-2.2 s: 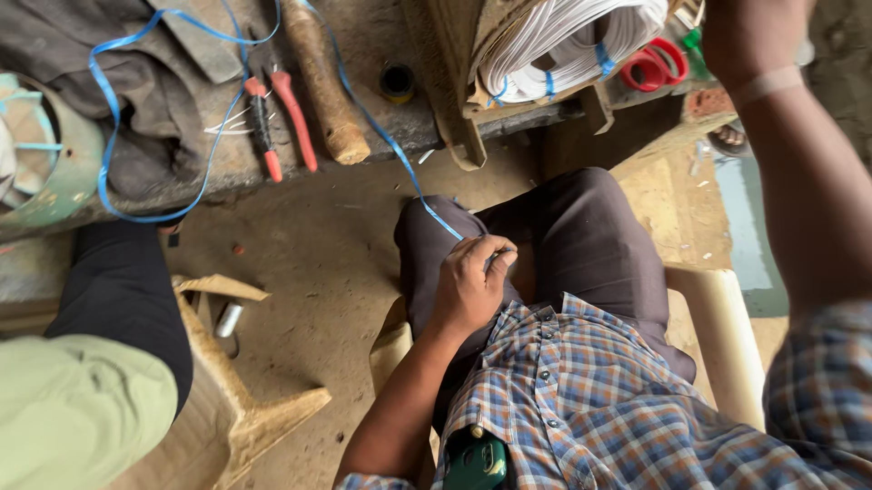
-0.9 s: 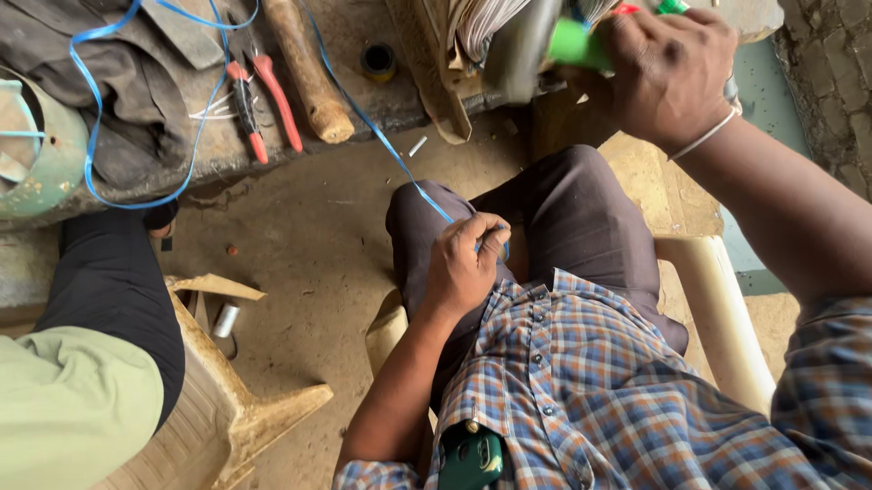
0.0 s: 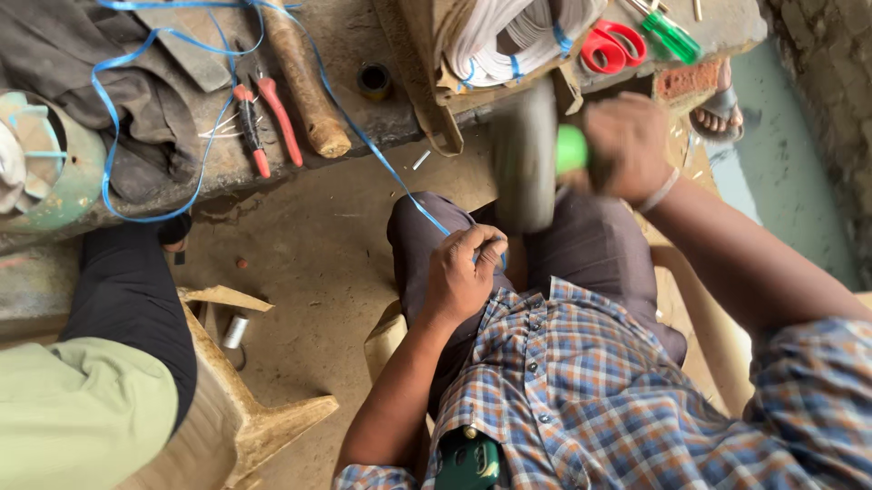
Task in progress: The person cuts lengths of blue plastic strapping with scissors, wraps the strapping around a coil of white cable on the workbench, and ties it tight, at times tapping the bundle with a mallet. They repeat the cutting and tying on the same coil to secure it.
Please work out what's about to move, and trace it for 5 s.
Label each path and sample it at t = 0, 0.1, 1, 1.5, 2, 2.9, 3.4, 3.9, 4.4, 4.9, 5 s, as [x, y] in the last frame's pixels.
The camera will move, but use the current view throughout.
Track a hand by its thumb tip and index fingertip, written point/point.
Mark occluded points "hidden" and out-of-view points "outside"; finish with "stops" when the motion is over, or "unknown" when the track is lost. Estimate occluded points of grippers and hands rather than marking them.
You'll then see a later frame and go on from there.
green-handled rubber mallet: [559, 150] [571, 73] [656, 84] [573, 26] [577, 72] hidden hidden hidden hidden hidden hidden
long blue plastic strapping: [392, 171] [397, 170] [407, 154] [408, 149] [415, 139] [467, 67] outside outside outside [440, 141] [442, 139]
left hand: [510, 241]/[504, 241] [510, 243]/[505, 244] [541, 241]/[534, 240] [542, 238]/[534, 237] [536, 224]/[528, 222] [535, 92]/[531, 84] [493, 5]/outside [414, 17]/outside [391, 18]/outside [398, 45]/[396, 3] [400, 53]/[399, 13]
right hand: [555, 158]/[581, 126] [569, 106]/[593, 97] [610, 103]/[577, 106] [560, 54]/[532, 98] [589, 109]/[578, 121] [540, 104]/[526, 87] outside [460, 7]/outside [423, 21]/[433, 23] [428, 22]/[423, 24] [425, 27]/[420, 27]

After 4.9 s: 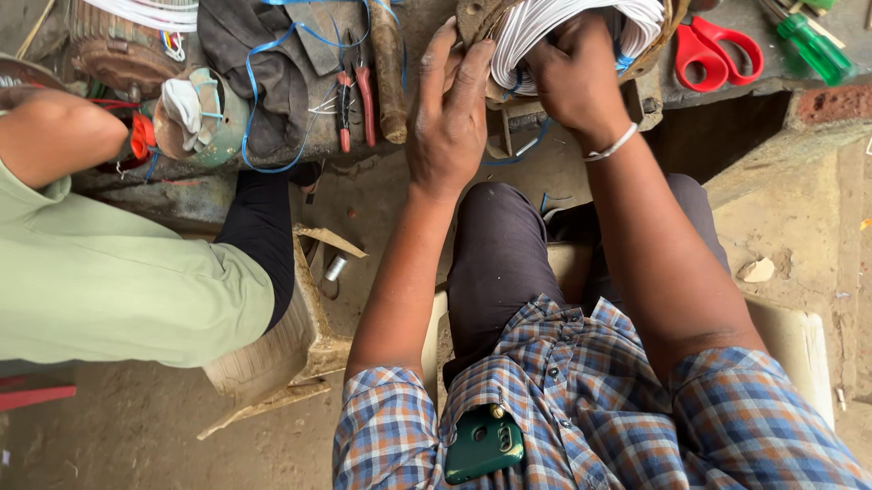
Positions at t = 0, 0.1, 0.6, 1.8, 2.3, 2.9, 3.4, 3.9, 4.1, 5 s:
long blue plastic strapping: [518, 154] [523, 151] [510, 98] [537, 88] [537, 77] [503, 106] [489, 105] [521, 92] [511, 96] [482, 106]
left hand: [486, 71]/[483, 39] [487, 77]/[485, 47] [503, 118]/[507, 115] [520, 95]/[530, 68] [502, 98]/[497, 70] [497, 100]/[481, 80] [485, 92]/[478, 73] [509, 99]/[503, 76] [504, 101]/[500, 81] [481, 81]/[472, 63]
right hand: [525, 44]/[520, 46] [522, 48]/[518, 47] [537, 101]/[548, 74] [558, 71]/[556, 71] [563, 86]/[577, 60] [548, 74]/[548, 50] [512, 63]/[519, 59] [557, 64]/[555, 63] [537, 73]/[546, 53] [488, 73]/[496, 77]

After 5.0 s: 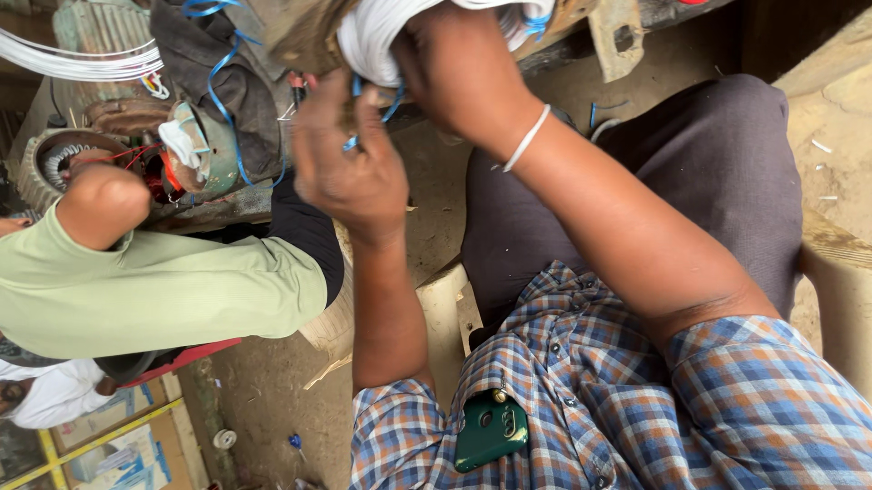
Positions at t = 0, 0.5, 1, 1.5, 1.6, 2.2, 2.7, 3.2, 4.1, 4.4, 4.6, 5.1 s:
green-handled rubber mallet: hidden hidden hidden hidden hidden hidden outside [562, 121] [460, 104] [409, 132] [380, 128] [496, 156]
long blue plastic strapping: [390, 106] [372, 131] [345, 122] [355, 100] [364, 100] [378, 141] [334, 108] [292, 141] [304, 141] [303, 148] [302, 148] [290, 144]
left hand: [363, 92]/[336, 79] [372, 163]/[370, 158] [352, 187]/[322, 169] [361, 109]/[350, 109] [369, 111]/[379, 125] [367, 138]/[398, 152] [336, 143]/[367, 147] [296, 165]/[318, 169] [323, 177]/[318, 162] [329, 191]/[312, 161] [325, 187]/[321, 179] [304, 185]/[309, 177]
right hand: [396, 48]/[411, 47] [408, 92]/[400, 55] [398, 80]/[402, 53] [370, 69]/[400, 83] [395, 72]/[400, 84] [392, 217]/[396, 204] outside [616, 129]/[560, 64] [525, 179]/[537, 144] [431, 151]/[407, 92] [422, 169]/[382, 110] [501, 147]/[499, 94]

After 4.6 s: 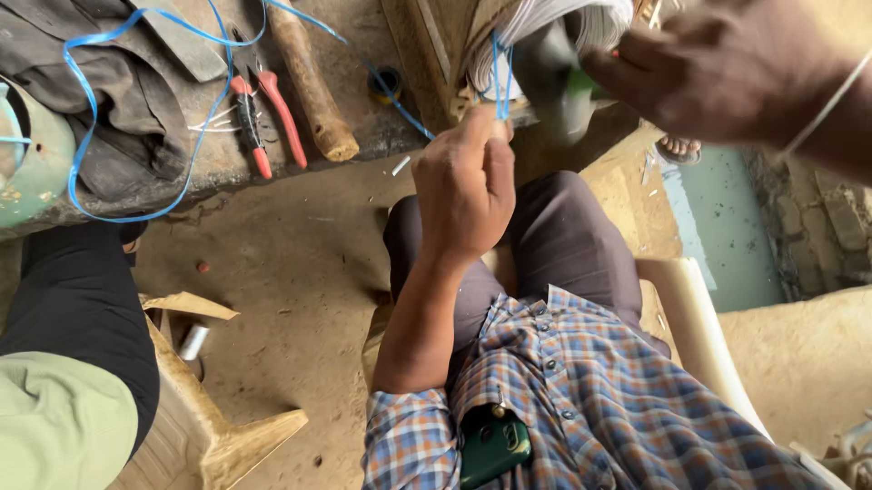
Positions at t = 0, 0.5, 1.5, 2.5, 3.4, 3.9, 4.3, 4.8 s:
green-handled rubber mallet: [570, 82] [564, 155] [534, 85] [548, 98] hidden hidden hidden hidden
long blue plastic strapping: [500, 82] [498, 72] [476, 106] [480, 74] [472, 93] [487, 100] [475, 78] [502, 99]
left hand: [499, 132]/[501, 122] [482, 124]/[491, 116] [466, 136]/[472, 122] [466, 116]/[475, 120] [457, 129]/[465, 138] [480, 143]/[486, 137] [458, 116]/[460, 123] [508, 119]/[503, 111]
right hand: [624, 110]/[604, 57] [571, 146]/[581, 104] [583, 119]/[576, 94] [572, 132]/[595, 93] unknown

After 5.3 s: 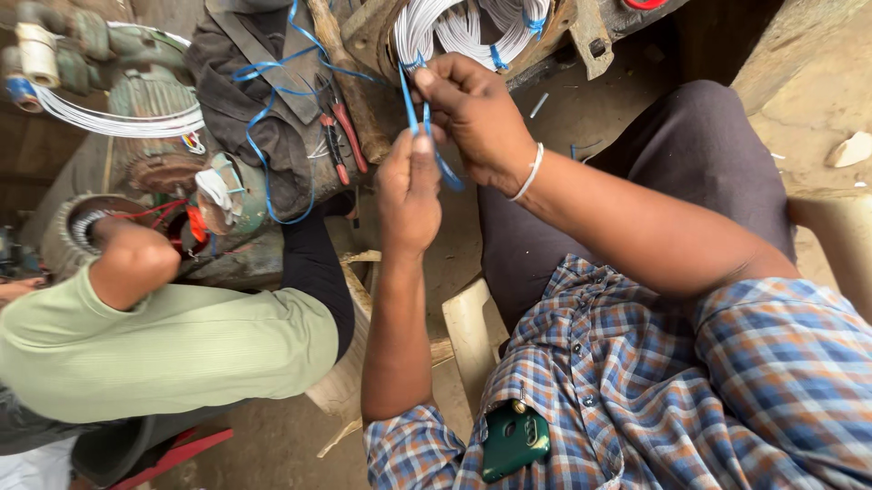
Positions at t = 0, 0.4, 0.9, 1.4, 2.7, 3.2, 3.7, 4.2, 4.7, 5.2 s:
long blue plastic strapping: [411, 106] [420, 76] [432, 38] [274, 74] hidden hidden [397, 61] [389, 63] [417, 120] [444, 133]
left hand: [422, 136]/[443, 135] [432, 119]/[428, 117] [434, 89]/[431, 72] [421, 77]/[413, 78] [452, 85]/[444, 74] unknown
right hand: [425, 69]/[420, 80] [428, 102]/[412, 88] [428, 95]/[421, 104] [427, 91]/[427, 103] [470, 88]/[455, 64] unknown

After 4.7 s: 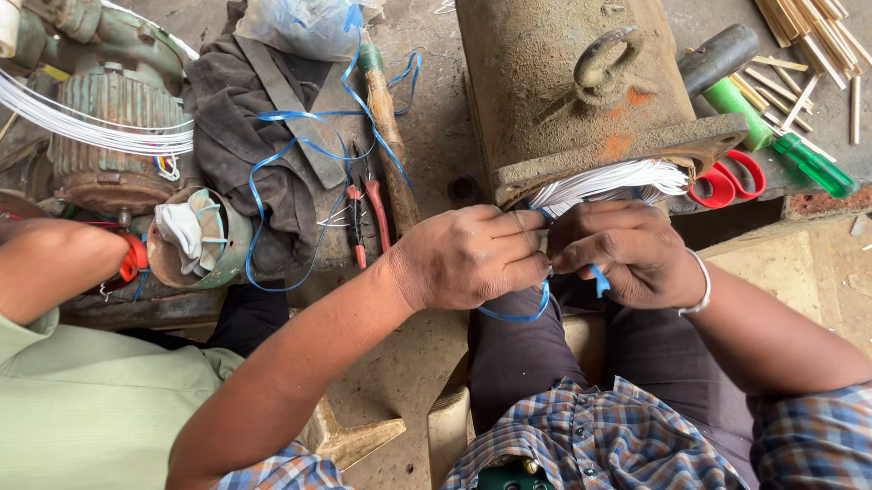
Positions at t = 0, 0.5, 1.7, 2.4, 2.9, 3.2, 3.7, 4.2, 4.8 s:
long blue plastic strapping: [542, 289] [543, 293] [519, 257] [512, 238] [518, 255] [510, 242] [533, 322] [533, 257] [535, 254]
left hand: [527, 274]/[552, 259] [522, 278]/[518, 275] [514, 264]/[501, 246] [399, 224]/[408, 221] [503, 304]/[507, 298] [464, 284]/[475, 280] [551, 277]/[504, 247] [532, 263]/[523, 261] [538, 267]/[532, 255]
right hand: [582, 263]/[564, 266] [592, 284]/[563, 274] [522, 274]/[531, 261] [614, 271]/[610, 287] [616, 296]/[606, 303] [606, 284]/[594, 269] [510, 377]/[504, 368] [828, 146]/[824, 155] [724, 212]/[750, 201]

